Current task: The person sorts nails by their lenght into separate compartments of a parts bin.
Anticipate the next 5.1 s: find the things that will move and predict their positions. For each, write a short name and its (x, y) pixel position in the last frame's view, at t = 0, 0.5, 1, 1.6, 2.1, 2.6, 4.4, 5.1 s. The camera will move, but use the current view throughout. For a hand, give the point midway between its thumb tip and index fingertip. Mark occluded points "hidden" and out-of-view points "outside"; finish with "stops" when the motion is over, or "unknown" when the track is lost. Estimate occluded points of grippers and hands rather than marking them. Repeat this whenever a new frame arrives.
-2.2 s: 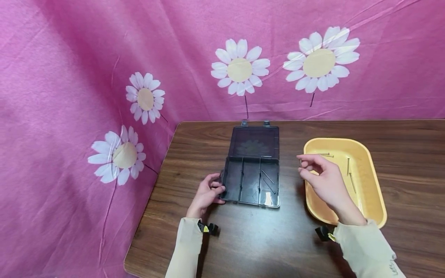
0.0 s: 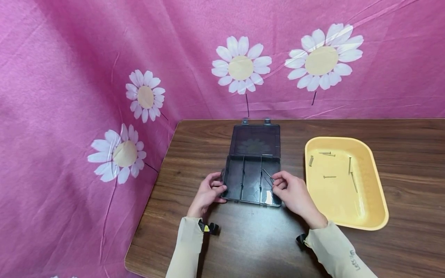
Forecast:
long steel nail: (273, 183) (271, 185) (270, 187) (271, 193) stops
right hand: (280, 184) (278, 185) (278, 186) (283, 181) (298, 171) (331, 147) (353, 169) (349, 171)

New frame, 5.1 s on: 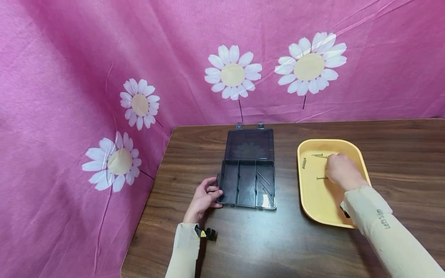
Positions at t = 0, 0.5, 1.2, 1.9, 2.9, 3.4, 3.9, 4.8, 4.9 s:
long steel nail: hidden hidden hidden hidden (331, 164) (331, 158) (322, 152) (294, 153) (290, 154)

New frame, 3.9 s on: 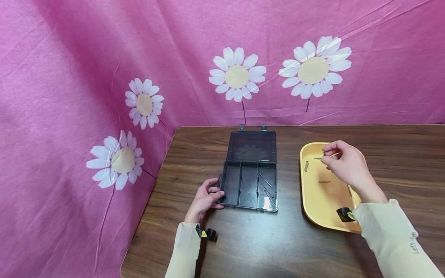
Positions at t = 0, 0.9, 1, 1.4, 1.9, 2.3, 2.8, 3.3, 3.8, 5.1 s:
long steel nail: (325, 155) (297, 156) (294, 157) (284, 161) (277, 164) (274, 165) (272, 167) (269, 168) (267, 175) (267, 175)
right hand: (332, 155) (302, 157) (299, 158) (289, 162) (284, 164) (282, 166) (279, 168) (277, 169) (278, 168) (316, 164)

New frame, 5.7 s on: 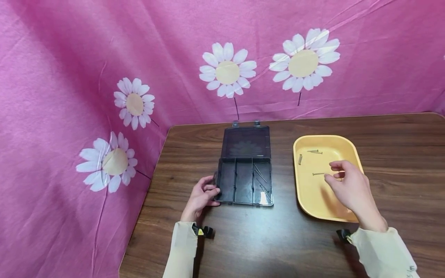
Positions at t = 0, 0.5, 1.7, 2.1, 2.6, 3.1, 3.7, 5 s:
right hand: (336, 170) (341, 175) (338, 186) (338, 184) (338, 190) (339, 194) (337, 198) (337, 199)

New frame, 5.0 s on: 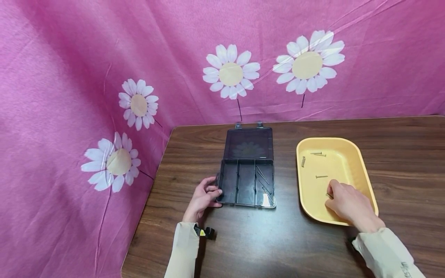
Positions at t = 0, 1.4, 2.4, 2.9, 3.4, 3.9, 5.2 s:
long steel nail: (330, 196) (333, 183) (332, 168) (321, 168) (309, 167) (295, 169) (271, 183)
right hand: (340, 202) (338, 184) (338, 167) (326, 166) (314, 167) (298, 169) (274, 182)

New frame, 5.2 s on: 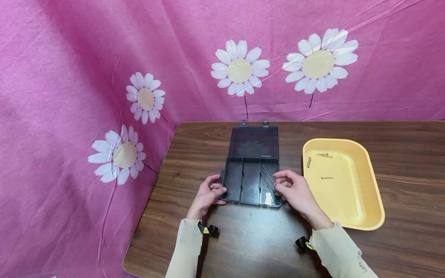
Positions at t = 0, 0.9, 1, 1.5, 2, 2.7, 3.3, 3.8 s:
long steel nail: (276, 182) (270, 184) (269, 185) (268, 186) (271, 192) stops
right hand: (280, 182) (276, 184) (276, 185) (275, 185) (278, 182) (291, 173) (326, 149) (346, 142)

